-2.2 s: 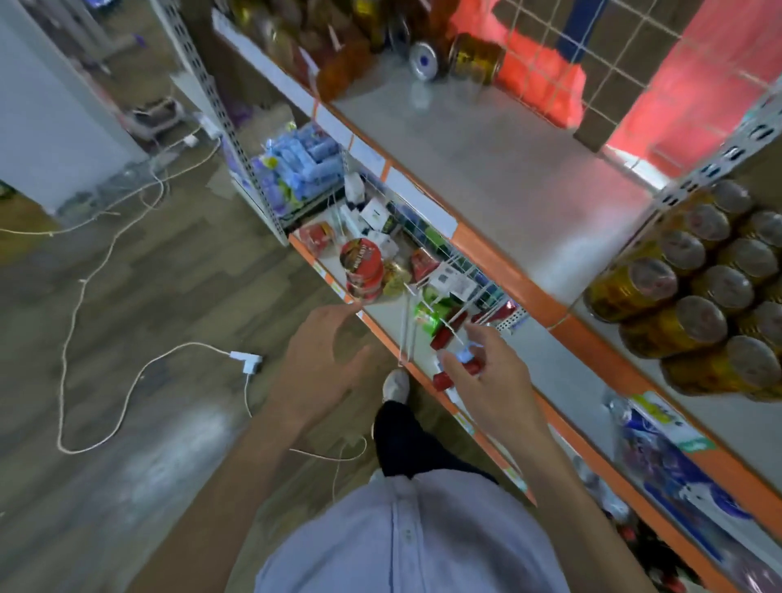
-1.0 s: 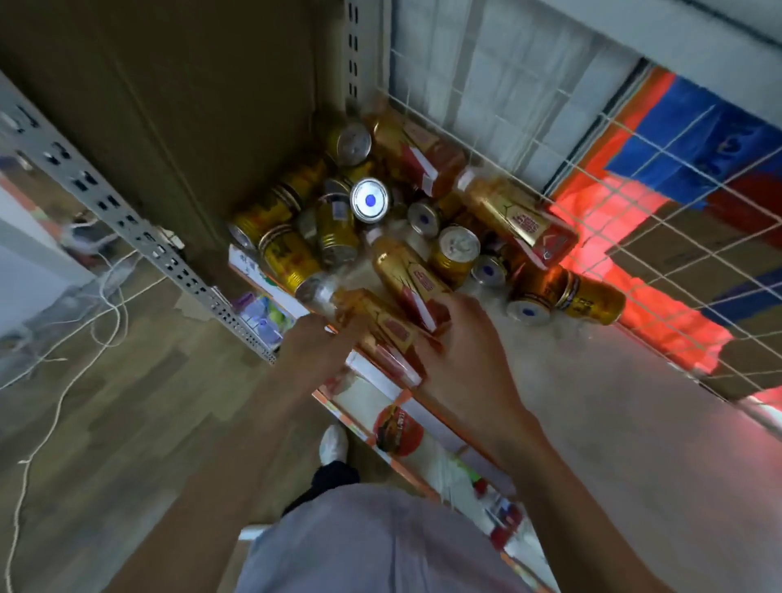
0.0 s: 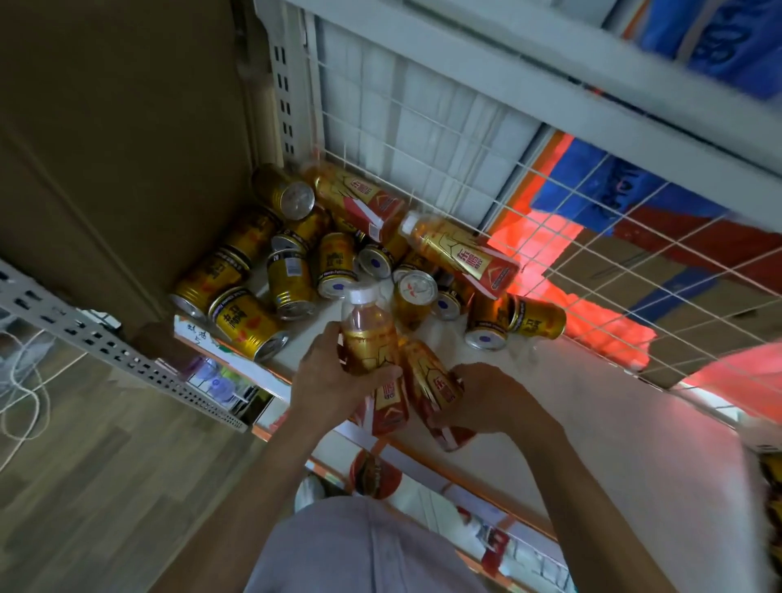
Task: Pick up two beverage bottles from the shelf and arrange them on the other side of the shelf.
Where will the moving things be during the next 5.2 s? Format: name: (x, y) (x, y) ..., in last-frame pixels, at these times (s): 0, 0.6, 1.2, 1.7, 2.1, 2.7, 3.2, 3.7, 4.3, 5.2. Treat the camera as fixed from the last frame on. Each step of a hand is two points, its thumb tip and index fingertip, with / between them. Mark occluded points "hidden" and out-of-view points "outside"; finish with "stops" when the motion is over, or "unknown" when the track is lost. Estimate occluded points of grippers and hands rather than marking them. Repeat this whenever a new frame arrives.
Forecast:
amber drink bottle with white cap: (371, 361) (444, 385) (469, 385) (469, 384) (494, 405) outside outside outside outside outside
amber drink bottle with white cap: (430, 389) (496, 410) (532, 414) (530, 414) (583, 472) outside outside outside outside outside
left hand: (404, 368)/(356, 331) (464, 429)/(444, 354) (492, 431)/(472, 365) (487, 433)/(468, 377) (518, 466)/(493, 413) outside outside outside outside outside
right hand: (425, 418)/(447, 386) (480, 457)/(508, 414) (509, 449)/(552, 414) (505, 445)/(548, 410) (542, 502)/(594, 482) outside outside outside outside outside

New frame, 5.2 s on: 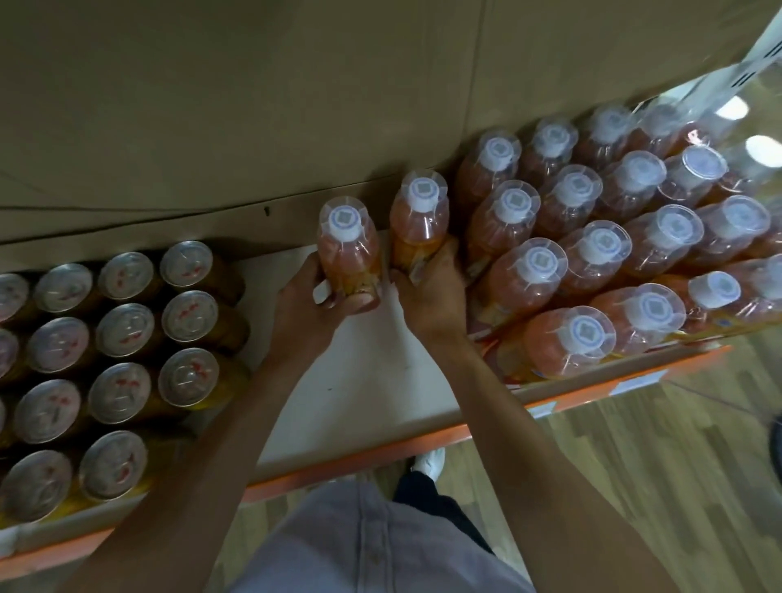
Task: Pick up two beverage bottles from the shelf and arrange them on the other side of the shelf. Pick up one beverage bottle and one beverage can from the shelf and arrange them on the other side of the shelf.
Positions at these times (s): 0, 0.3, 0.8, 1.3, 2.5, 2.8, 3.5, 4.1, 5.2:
amber drink bottle with white cap: (349, 254) (349, 252) (352, 251) (351, 253) (356, 259) (357, 255) (440, 251) (436, 242) hidden
amber drink bottle with white cap: (418, 223) (417, 199) (431, 194) (428, 191) (429, 191) (427, 199) (433, 186) (433, 186) hidden
left hand: (371, 296)/(342, 254) (369, 294)/(341, 252) (366, 295)/(340, 258) (364, 293)/(339, 253) (372, 299)/(347, 259) (372, 303)/(349, 258) (457, 304)/(410, 253) (447, 293)/(407, 229) outside
right hand: (394, 269)/(435, 240) (391, 246)/(430, 229) (411, 244)/(429, 241) (404, 235)/(422, 238) (412, 208)/(449, 206) (413, 244)/(450, 225) (418, 373)/(455, 325) (411, 376)/(443, 324) outside

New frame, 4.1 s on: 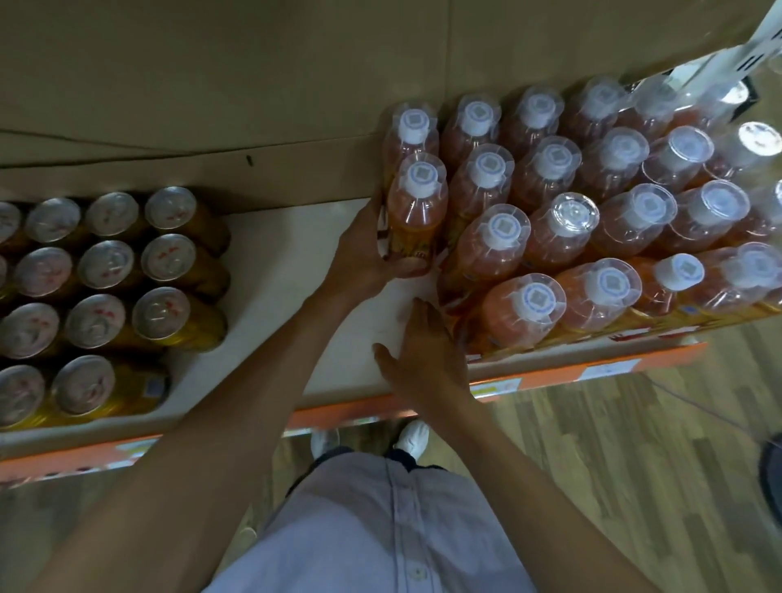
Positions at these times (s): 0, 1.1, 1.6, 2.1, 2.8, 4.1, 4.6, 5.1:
left hand: (423, 261)/(390, 196) outside outside outside outside outside outside outside
right hand: (377, 339)/(416, 292) (33, 591)/(21, 503) outside outside outside outside outside outside

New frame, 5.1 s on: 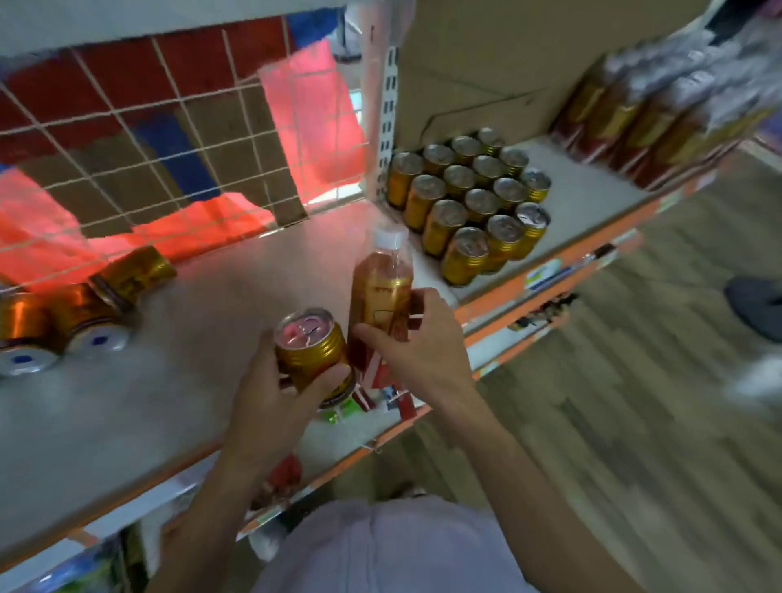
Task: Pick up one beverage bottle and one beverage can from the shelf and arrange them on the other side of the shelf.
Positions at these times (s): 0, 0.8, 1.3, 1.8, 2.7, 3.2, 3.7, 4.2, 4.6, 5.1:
amber drink bottle with white cap: (380, 306) (666, 250) (677, 168) (649, 135) (637, 131) stops
gold drink can: (314, 356) (622, 229) (647, 167) (666, 149) (666, 153) (650, 142) (610, 169) (562, 211) (555, 215) (554, 216)
left hand: (353, 365)/(313, 327) (647, 242)/(623, 214) (670, 177)/(644, 154) (691, 152)/(654, 144) (692, 155)/(652, 147) (677, 147)/(637, 134) (605, 210)/(580, 158) (581, 243)/(559, 201) (582, 253)/(563, 216) (576, 313)/(557, 279)
right hand: (355, 326)/(397, 300) (636, 259)/(665, 257) (656, 184)/(678, 177) (631, 160)/(650, 148) (625, 165)/(631, 169) (666, 140)/(644, 126) (615, 182)/(604, 153) (566, 225)/(559, 197) (558, 233)/(558, 200) (589, 297)/(574, 267)

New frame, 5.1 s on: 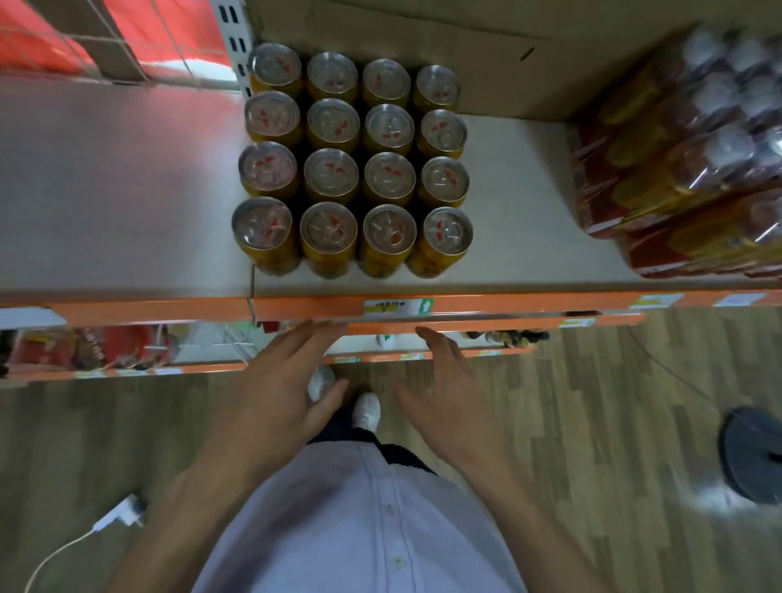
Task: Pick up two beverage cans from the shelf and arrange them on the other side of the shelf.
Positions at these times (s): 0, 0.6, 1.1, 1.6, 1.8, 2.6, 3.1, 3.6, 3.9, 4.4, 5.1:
gold drink can: hidden hidden outside outside outside outside outside outside outside outside (2, 484)
left hand: (340, 387)/(344, 331) (194, 495)/(160, 434) outside outside outside outside outside outside outside outside outside/(10, 479)
right hand: (390, 374)/(413, 323) (232, 457)/(227, 397) outside outside outside outside outside outside outside outside outside/(76, 553)

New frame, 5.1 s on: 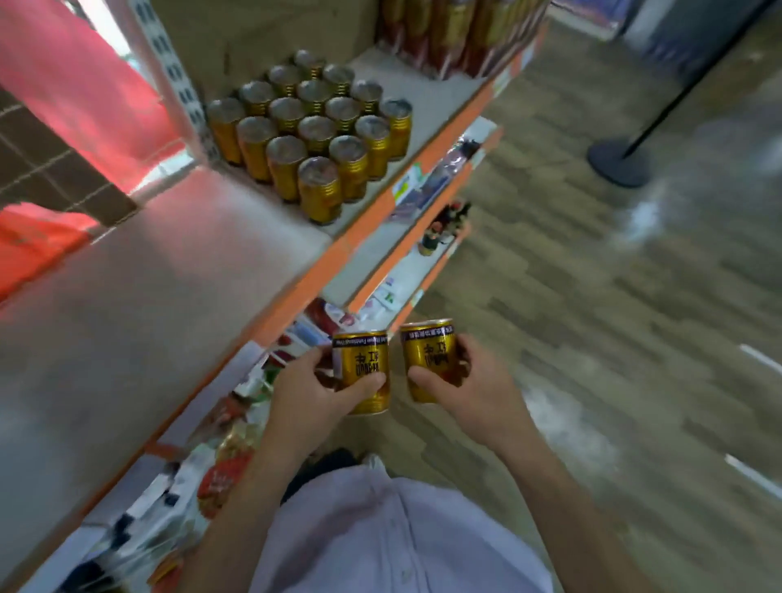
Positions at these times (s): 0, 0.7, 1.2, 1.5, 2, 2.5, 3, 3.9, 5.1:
gold drink can: (362, 370) (474, 209) (476, 113) (479, 92) (486, 88) (477, 60) outside (356, 40) (371, 9)
gold drink can: (430, 359) (520, 199) (513, 106) (492, 60) (461, 61) (463, 56) outside outside outside
left hand: (384, 376)/(363, 361) (487, 220)/(466, 215) (490, 120)/(456, 133) (485, 109)/(459, 112) (486, 100)/(458, 117) (474, 86)/(448, 89) (458, 36)/(419, 7) (380, 77)/(353, 50) (440, 61)/(410, 44)
right hand: (408, 371)/(432, 347) (503, 208)/(517, 199) (498, 121)/(507, 109) (478, 85)/(482, 72) (447, 86)/(442, 86) (454, 92)/(448, 76) (454, 57)/(428, 14) (351, 84)/(344, 65) (457, 88)/(447, 57)

